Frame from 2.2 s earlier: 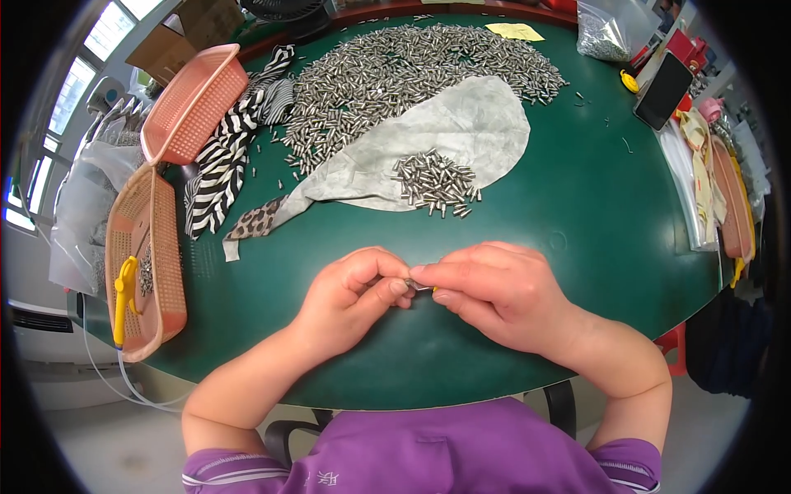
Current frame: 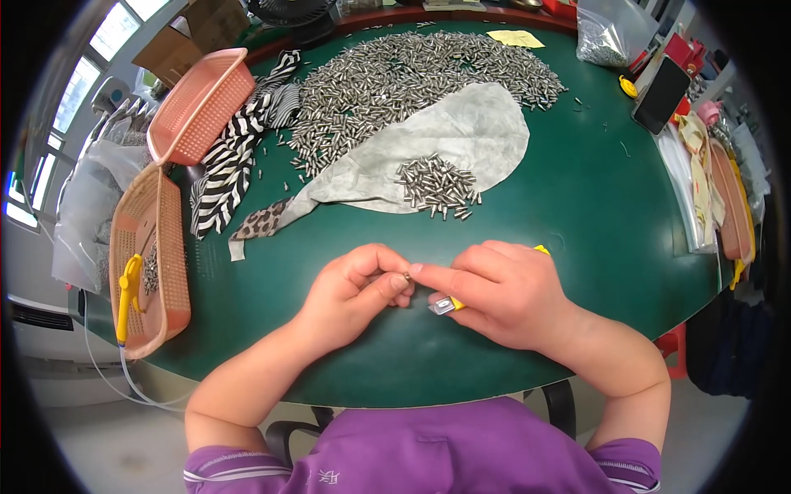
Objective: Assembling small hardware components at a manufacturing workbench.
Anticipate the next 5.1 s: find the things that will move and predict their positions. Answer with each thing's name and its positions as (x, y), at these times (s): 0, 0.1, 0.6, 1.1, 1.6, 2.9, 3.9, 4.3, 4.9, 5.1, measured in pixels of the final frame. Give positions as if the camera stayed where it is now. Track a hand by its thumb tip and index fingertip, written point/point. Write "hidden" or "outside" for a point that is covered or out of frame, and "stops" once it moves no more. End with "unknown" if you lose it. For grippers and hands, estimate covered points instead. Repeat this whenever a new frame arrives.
yellow utility knife: (489, 279) (494, 276) (497, 268) (500, 262) (493, 268) (485, 260) (474, 288) (482, 272) stops
small silver metal part: hidden hidden hidden hidden hidden (393, 249) (409, 290) stops
left hand: (401, 278)/(409, 277) (403, 279)/(406, 276) (403, 276)/(405, 269) (174, 233)/(169, 227) (326, 201)/(327, 192) (393, 256)/(391, 231) (405, 297)/(401, 286) stops
right hand: (447, 301)/(424, 271) (450, 292)/(430, 270) (460, 284)/(438, 261) (462, 261)/(469, 252) (453, 271)/(444, 258) (441, 278)/(444, 245) (444, 298)/(426, 284) (448, 298)/(427, 285) (442, 299)/(427, 283) (445, 297)/(429, 278)

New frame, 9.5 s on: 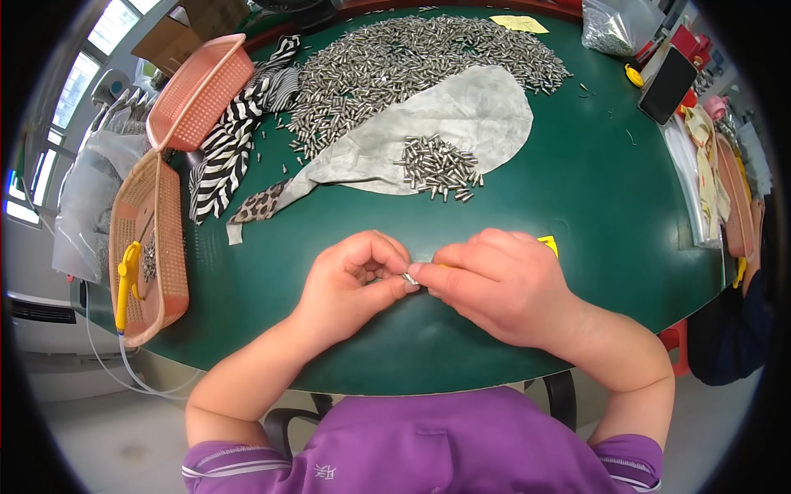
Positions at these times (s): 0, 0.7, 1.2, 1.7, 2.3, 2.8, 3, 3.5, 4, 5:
yellow utility knife: (482, 261) (475, 270) (466, 274) (484, 245) (494, 227) (484, 236) (478, 236) (478, 240) (474, 255) (478, 268)
small silver metal part: (408, 279) (406, 271) (407, 271) (407, 260) hidden hidden hidden hidden hidden hidden
small silver metal part: hidden hidden hidden hidden hidden hidden hidden hidden (399, 245) (411, 262)
left hand: (409, 283)/(399, 271) (407, 281)/(399, 268) (406, 280)/(400, 267) (406, 269)/(403, 257) (146, 240)/(148, 223) (325, 178)/(326, 171) (392, 148)/(406, 137) (388, 142)/(400, 129) (397, 251)/(395, 233) (408, 271)/(401, 254)
right hand: (443, 288)/(427, 272) (441, 284)/(425, 264) (439, 286)/(428, 262) (453, 249)/(450, 229) (464, 229)/(460, 211) (453, 235)/(450, 219) (449, 239)/(446, 222) (447, 246)/(447, 230) (445, 264)/(435, 240) (444, 273)/(430, 255)

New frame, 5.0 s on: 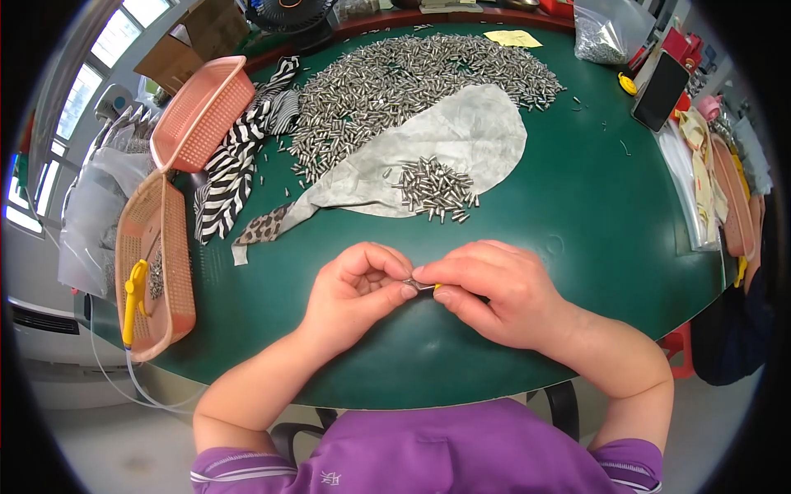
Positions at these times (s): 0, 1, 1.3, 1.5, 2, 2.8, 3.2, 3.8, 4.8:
yellow utility knife: (473, 287) (479, 275) (479, 272) (481, 268) (485, 265) (484, 269) (474, 282) (485, 268) (485, 268)

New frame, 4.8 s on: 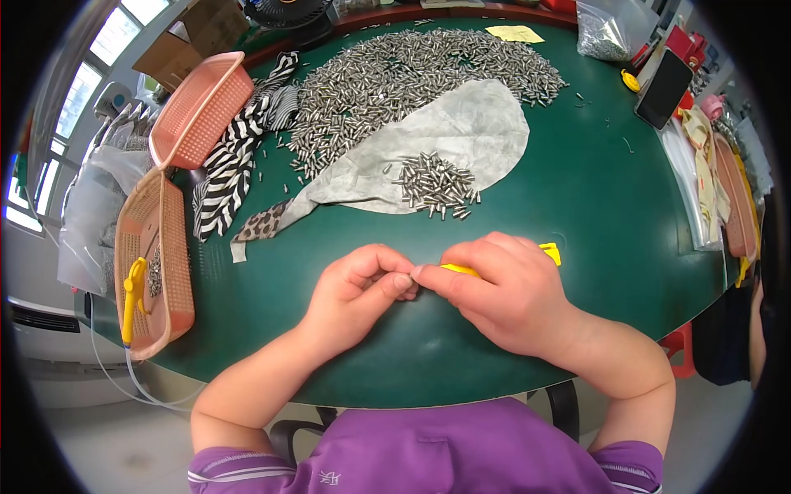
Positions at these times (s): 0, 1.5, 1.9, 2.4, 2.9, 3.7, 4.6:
yellow utility knife: (487, 266) (487, 266) (486, 270) (481, 275) (473, 282) stops

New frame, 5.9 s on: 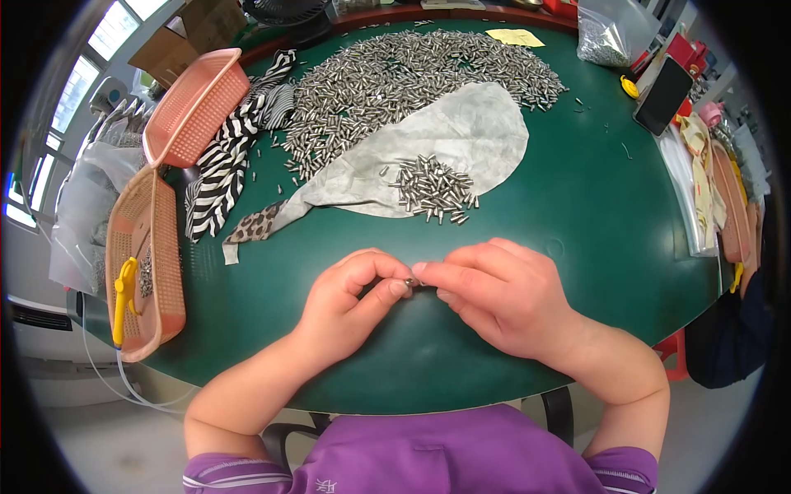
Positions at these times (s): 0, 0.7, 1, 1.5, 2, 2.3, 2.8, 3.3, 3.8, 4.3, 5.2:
yellow utility knife: (478, 275) (488, 264) (491, 262) (484, 277) (492, 265) (491, 265) (488, 262) (485, 275) (483, 283) (484, 284) (463, 283)
small silver metal part: hidden hidden hidden hidden hidden hidden hidden (381, 270) (388, 279) (388, 281) (396, 296)
left hand: (403, 285)/(404, 282) (367, 240)/(369, 218) (145, 252)/(148, 239) (235, 227)/(236, 216) (370, 174)/(379, 166) (364, 173)/(371, 165) (358, 173)/(363, 165) (375, 280)/(380, 260) (382, 282)/(385, 270) (380, 285)/(386, 273) (390, 296)/(394, 290)
right hand: (452, 291)/(425, 270) (446, 267)/(464, 258) (455, 265)/(465, 260) (444, 289)/(429, 267) (451, 279)/(430, 251) (447, 281)/(431, 252) (444, 279)/(430, 250) (444, 284)/(426, 254) (444, 293)/(397, 268) (441, 304)/(421, 278) (427, 308)/(423, 288)

